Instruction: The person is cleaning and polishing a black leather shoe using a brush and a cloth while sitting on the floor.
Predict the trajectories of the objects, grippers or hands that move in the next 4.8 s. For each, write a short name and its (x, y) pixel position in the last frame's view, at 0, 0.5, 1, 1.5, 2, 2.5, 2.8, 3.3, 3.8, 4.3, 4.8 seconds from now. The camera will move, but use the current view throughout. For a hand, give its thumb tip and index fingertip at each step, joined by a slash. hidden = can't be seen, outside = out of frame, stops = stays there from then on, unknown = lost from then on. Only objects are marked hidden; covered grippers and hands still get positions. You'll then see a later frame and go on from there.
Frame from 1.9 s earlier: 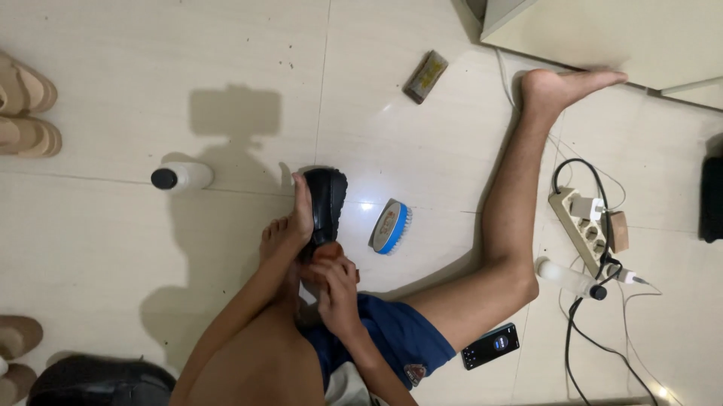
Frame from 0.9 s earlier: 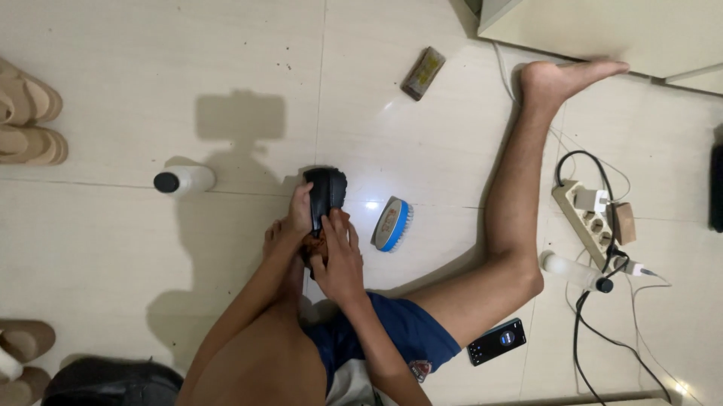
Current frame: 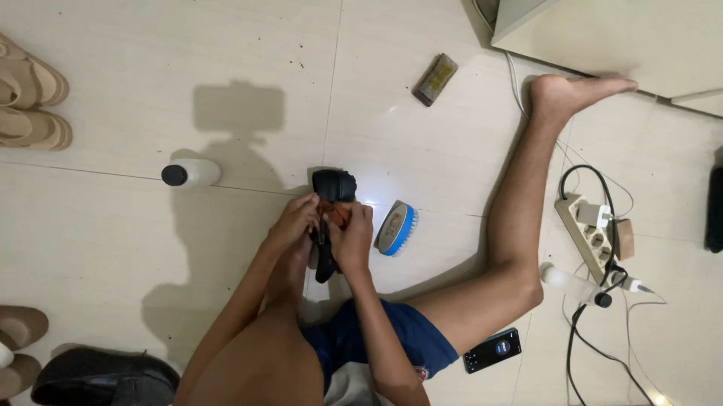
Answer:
black leather loafer: (329, 220) (322, 236) (328, 227) (331, 223) (330, 227) (328, 227) (329, 231) (325, 236) stops
orange-brown cloth: (334, 213) (335, 227) (348, 219) (340, 235) (336, 243) (337, 257) (337, 266) (338, 280) (334, 273) (328, 260) (325, 281)
left hand: (315, 196)/(322, 198) (319, 193)/(326, 203) (322, 190)/(326, 196) (322, 187)/(327, 196) (298, 182)/(323, 192) (319, 238)/(310, 225) (318, 271)/(324, 242) (313, 259)/(316, 244) (309, 253)/(311, 248) (307, 248)/(304, 245) (304, 249)/(307, 244)
right hand: (327, 217)/(342, 206) (329, 232)/(336, 224) (350, 204)/(354, 200) (329, 236)/(322, 230) (337, 239)/(324, 230) (336, 237)/(331, 215) (340, 238)/(339, 212) (319, 288)/(318, 261) (322, 292)/(321, 256) (327, 275)/(328, 244) (322, 301)/(306, 272)

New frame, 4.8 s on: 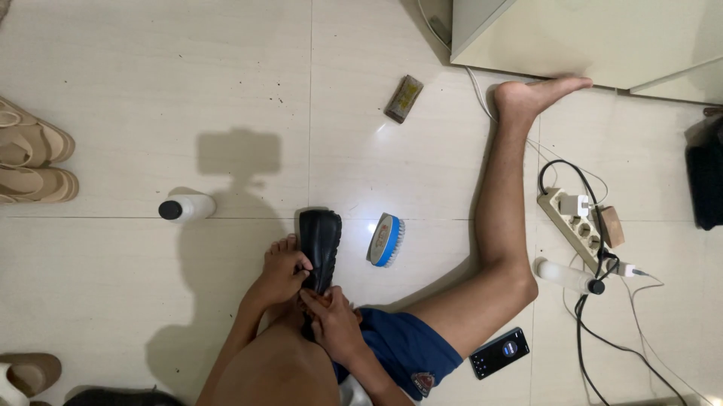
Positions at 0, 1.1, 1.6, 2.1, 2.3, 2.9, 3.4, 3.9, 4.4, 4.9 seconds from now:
orange-brown cloth: (323, 302) (333, 276) (328, 283) (328, 291) (330, 281) (333, 288) (336, 294) (325, 313) (323, 303) (322, 311)
left hand: (302, 276)/(306, 271) (318, 242)/(314, 247) (315, 246)/(304, 269) (317, 246)/(312, 248) (319, 244)/(315, 257) (314, 245)/(309, 250) (315, 245)/(310, 252) (313, 243)/(307, 251) (312, 238)/(306, 267) (311, 237)/(306, 264)
right hand: (321, 322)/(304, 295) (331, 293)/(309, 264) (332, 303)/(324, 271) (329, 307)/(327, 270) (333, 295)/(325, 263) (333, 309)/(321, 277) (335, 308)/(321, 276) (320, 325)/(302, 307) (330, 312)/(321, 289) (332, 303)/(321, 277)

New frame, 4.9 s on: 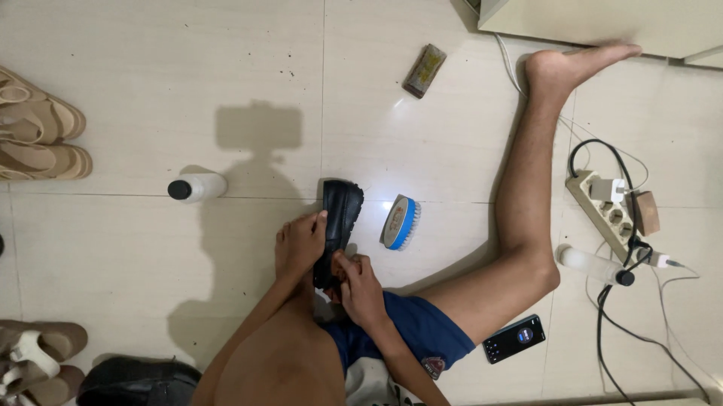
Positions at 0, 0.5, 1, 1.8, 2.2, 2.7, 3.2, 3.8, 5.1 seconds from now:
black leather loafer: (337, 233) (330, 220) (327, 193) (329, 196) (321, 176) (291, 167) (284, 162) (286, 164) (329, 146)
orange-brown cloth: (338, 286) (336, 288) (344, 262) (350, 261) (352, 263) (337, 230) (288, 165) (299, 210) (342, 178)
left hand: (326, 212)/(321, 239) (316, 211)/(319, 219) (360, 207)/(342, 212) (356, 184)/(345, 200) (298, 148)/(306, 166) (261, 143)/(292, 151) (267, 153)/(295, 154) (269, 150)/(288, 156) (313, 178)/(304, 167)
right hand: (348, 279)/(337, 253) (344, 293)/(330, 269) (368, 249)/(364, 214) (377, 245)/(373, 221) (368, 239)/(382, 228) (349, 253)/(348, 220) (290, 175)/(282, 148) (296, 208)/(288, 199) (349, 171)/(364, 154)

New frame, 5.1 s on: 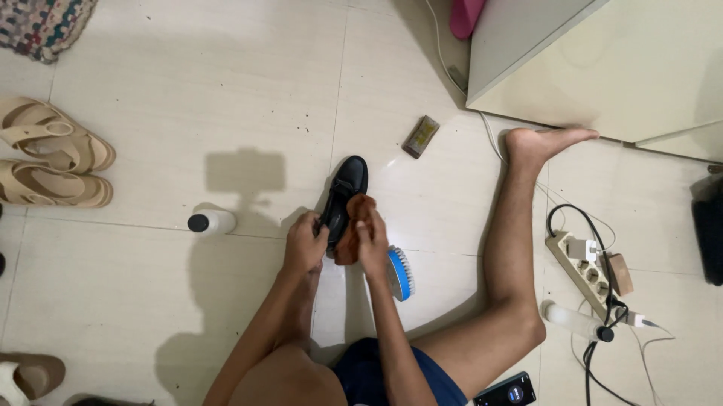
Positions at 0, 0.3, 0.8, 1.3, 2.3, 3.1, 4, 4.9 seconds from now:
black leather loafer: (343, 201) (340, 201) (346, 205) (351, 224) (380, 321) (357, 322) (363, 316) (357, 324)
orange-brown cloth: (352, 230) (337, 267) (379, 307) (450, 301) (387, 389) (358, 373) (368, 361) (374, 382)
left hand: (327, 229)/(319, 218) (317, 225)/(315, 218) (358, 246)/(347, 242) (154, 193)/(204, 214) (326, 296)/(337, 301) (330, 299)/(351, 321) (343, 302)/(340, 320) (302, 313)/(307, 340)
right hand: (360, 224)/(374, 210) (348, 260)/(351, 240) (378, 300)/(394, 279) (470, 290)/(473, 272) (367, 398)/(388, 374) (359, 379)/(351, 373) (374, 343)/(362, 342) (374, 380)/(362, 379)

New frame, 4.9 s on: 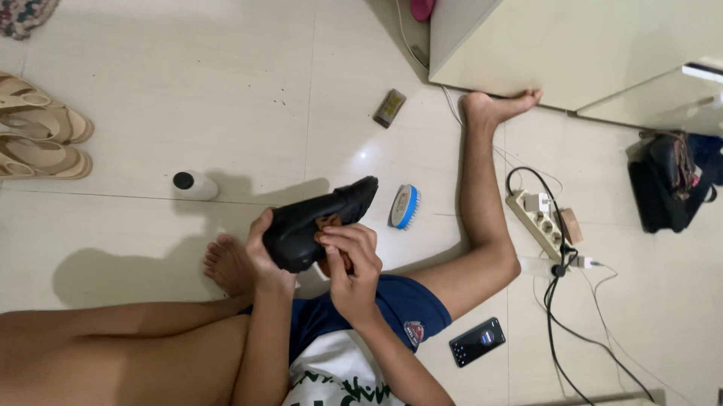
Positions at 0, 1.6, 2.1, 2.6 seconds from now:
black leather loafer: (316, 222) (219, 231) (191, 239) (170, 245)
orange-brown cloth: (331, 240) (367, 246) (298, 264) (278, 118)
left hand: (268, 213)/(274, 237) (154, 247)/(185, 240) unknown
right hand: (331, 241)/(321, 235) (352, 264)/(362, 237) (280, 284)/(268, 275) (282, 141)/(274, 124)

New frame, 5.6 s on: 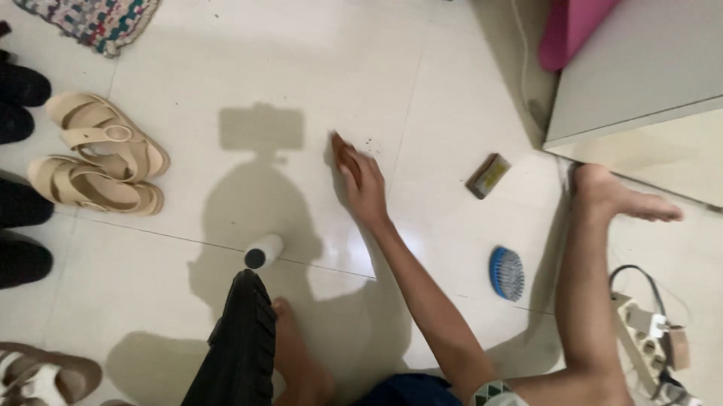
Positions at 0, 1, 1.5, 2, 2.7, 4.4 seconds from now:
orange-brown cloth: (345, 156) (400, 161) (423, 326) (430, 334) (416, 312) hidden
right hand: (340, 173)/(342, 156) (397, 179)/(403, 164) (431, 329)/(434, 324) (426, 317)/(430, 314) (410, 309)/(412, 307) (408, 299)/(407, 298)

